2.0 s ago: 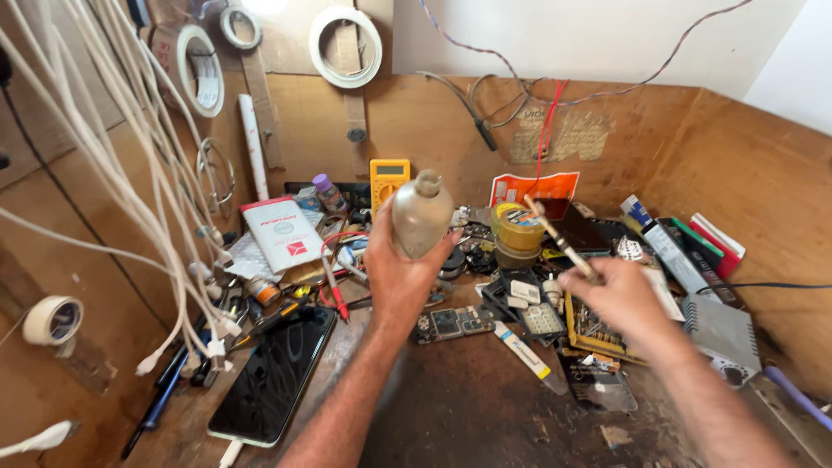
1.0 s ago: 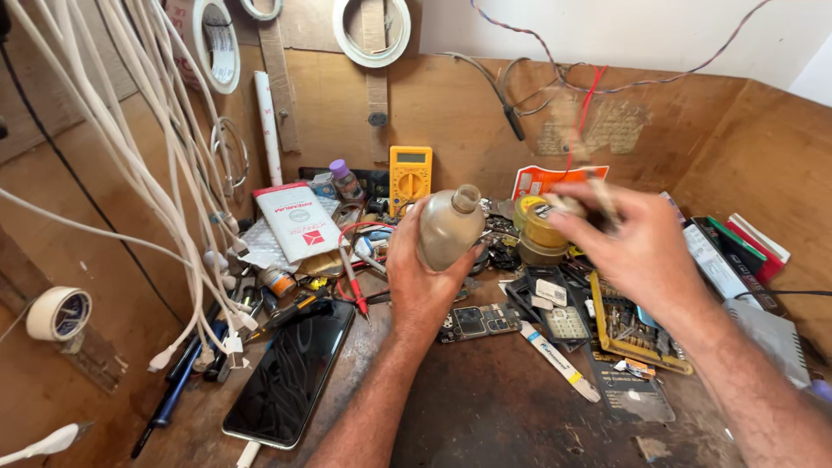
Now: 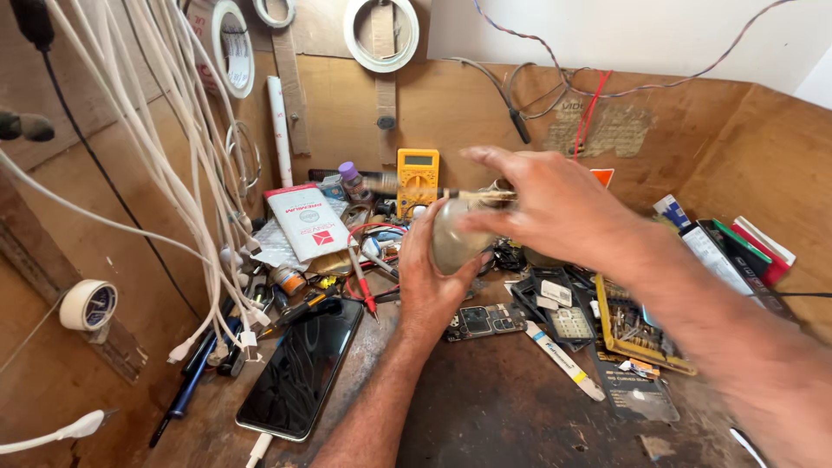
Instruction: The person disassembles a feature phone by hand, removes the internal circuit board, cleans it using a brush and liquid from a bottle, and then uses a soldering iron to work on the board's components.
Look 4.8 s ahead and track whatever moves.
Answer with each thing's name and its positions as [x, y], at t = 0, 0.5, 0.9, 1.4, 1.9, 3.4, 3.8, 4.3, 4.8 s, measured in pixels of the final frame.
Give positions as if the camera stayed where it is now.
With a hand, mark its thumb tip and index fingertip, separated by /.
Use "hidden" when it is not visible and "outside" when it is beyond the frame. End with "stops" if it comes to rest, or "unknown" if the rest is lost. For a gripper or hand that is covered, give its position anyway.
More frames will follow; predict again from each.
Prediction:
clear plastic bottle: [458, 235] [463, 236] [463, 235] [450, 232] [452, 239] [492, 157] [521, 166] stops
white spray nozzle cap: [491, 198] [495, 196] [499, 194] [479, 188] [477, 198] [505, 100] [530, 123] [530, 127] [521, 121]
worn toothbrush: [442, 192] [456, 196] [457, 189] [442, 189] [424, 206] [597, 300] [577, 295] [567, 287] [565, 284]
left hand: [487, 258]/[443, 202] [489, 259]/[446, 200] [488, 263]/[449, 203] [480, 257]/[435, 202] [481, 261]/[439, 206] [523, 181]/[472, 142] [543, 183]/[505, 165] [546, 189]/[500, 168] [549, 178]/[483, 160]
right hand: [453, 227]/[470, 155] [470, 221]/[470, 190] [475, 217]/[492, 192] [465, 227]/[459, 168] [459, 219]/[479, 199] [563, 285]/[561, 283] [557, 282]/[555, 284] [549, 279]/[548, 283] [548, 281]/[546, 284]

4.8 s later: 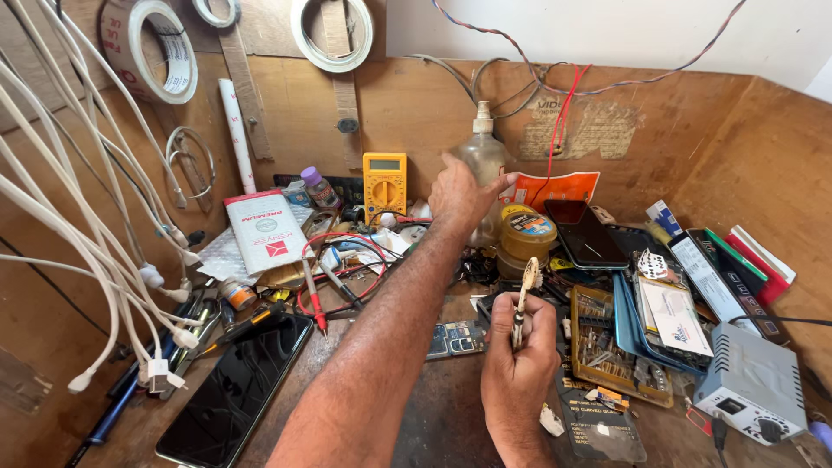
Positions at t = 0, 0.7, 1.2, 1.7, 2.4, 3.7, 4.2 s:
clear plastic bottle: [482, 172] [482, 174] [475, 192] stops
worn toothbrush: [523, 304] [523, 302] [497, 286] [492, 310] [497, 381] [444, 374] [437, 401]
phone circuit board: [450, 339] [450, 339] [450, 339] [447, 342] [443, 350] [434, 354] [436, 351]
left hand: [516, 180]/[447, 162] [511, 182]/[435, 158] [447, 324]/[427, 275] [425, 377]/[414, 325] [416, 379]/[401, 322] [417, 393]/[374, 306] [418, 390]/[378, 318]
right hand: [503, 302]/[504, 303] [502, 301]/[509, 303] [484, 305]/[500, 303] [497, 346]/[492, 352] [509, 412]/[507, 379] [450, 410]/[439, 376] [462, 429]/[451, 395]

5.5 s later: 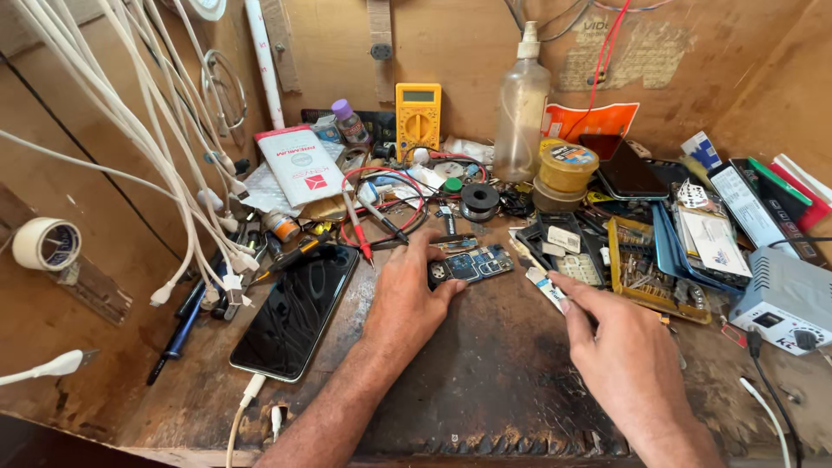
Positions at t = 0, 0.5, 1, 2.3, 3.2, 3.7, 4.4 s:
worn toothbrush: [543, 273] [540, 269] [516, 273] [517, 275] [519, 275] [527, 273] [520, 292]
right hand: [562, 311]/[554, 287] [561, 307]/[552, 285] [540, 295]/[530, 272] [535, 301]/[531, 283] [538, 295]/[531, 275] [542, 290]/[537, 270] [534, 325]/[531, 298]

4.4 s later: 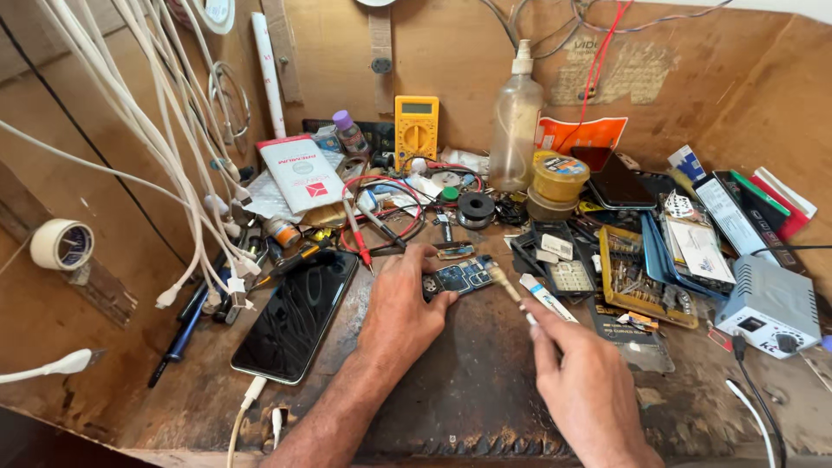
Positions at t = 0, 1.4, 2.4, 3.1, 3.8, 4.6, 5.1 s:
worn toothbrush: [519, 300] [500, 268] [489, 260] [505, 258] [507, 208] [511, 216] [517, 264]
left hand: [453, 296]/[432, 255] [464, 262]/[460, 230] [459, 265]/[458, 229] [459, 262]/[456, 226] [464, 264]/[463, 220] stops
right hand: [532, 332]/[530, 306] [504, 291]/[503, 253] [493, 281]/[490, 247] [511, 285]/[514, 251] [484, 230]/[484, 239] [489, 233]/[489, 244] [514, 277]/[525, 272]

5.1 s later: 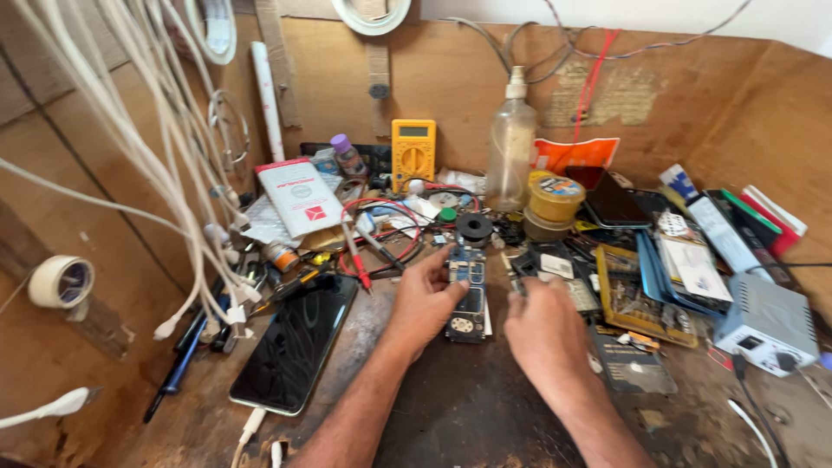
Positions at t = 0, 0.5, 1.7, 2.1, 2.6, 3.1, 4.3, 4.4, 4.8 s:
worn toothbrush: [516, 285] [531, 303] stops
left hand: [467, 284]/[457, 245] [478, 286]/[469, 258] [735, 369]/[767, 319] [705, 339]/[724, 315] [714, 344]/[728, 334] [739, 356]/[756, 335] [728, 351]/[742, 338] [727, 349]/[741, 333] [723, 309]/[735, 286]
right hand: [513, 298]/[524, 293] [584, 317]/[596, 311] [785, 346]/[779, 341] [715, 437]/[716, 412] [804, 376]/[824, 389] [793, 359]/[804, 385] [783, 362]/[803, 385] [777, 364]/[802, 398] [745, 301]/[793, 285]

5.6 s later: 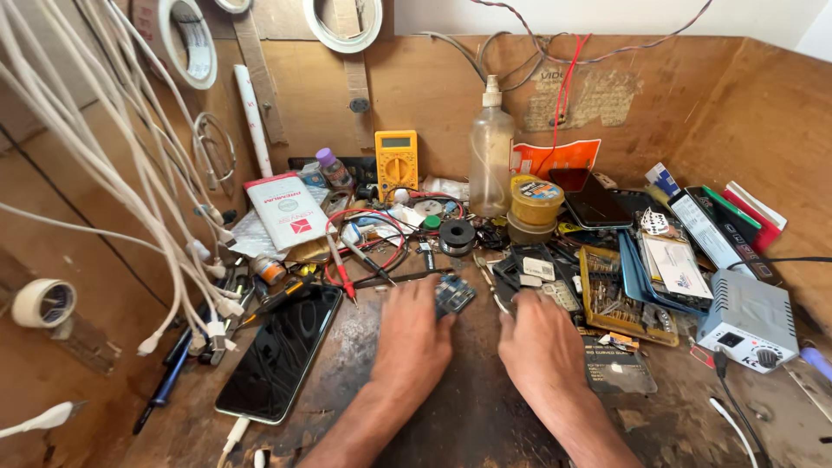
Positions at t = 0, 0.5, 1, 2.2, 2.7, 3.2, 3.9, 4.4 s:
worn toothbrush: [499, 299] [521, 290] [490, 319] [467, 273] [463, 275] [467, 274] [462, 306] [467, 315]
phone circuit board: [449, 298] [441, 298] [436, 302] stops
left hand: [448, 318]/[436, 275] [439, 317]/[429, 271] [438, 315]/[423, 266] [437, 313]/[413, 269] stops
right hand: [505, 315]/[522, 305] [525, 332]/[539, 326] [501, 340]/[497, 311] [472, 312]/[467, 295] [470, 316]/[464, 302] [466, 307]/[464, 307] [488, 345]/[473, 309] [493, 353]/[478, 318]

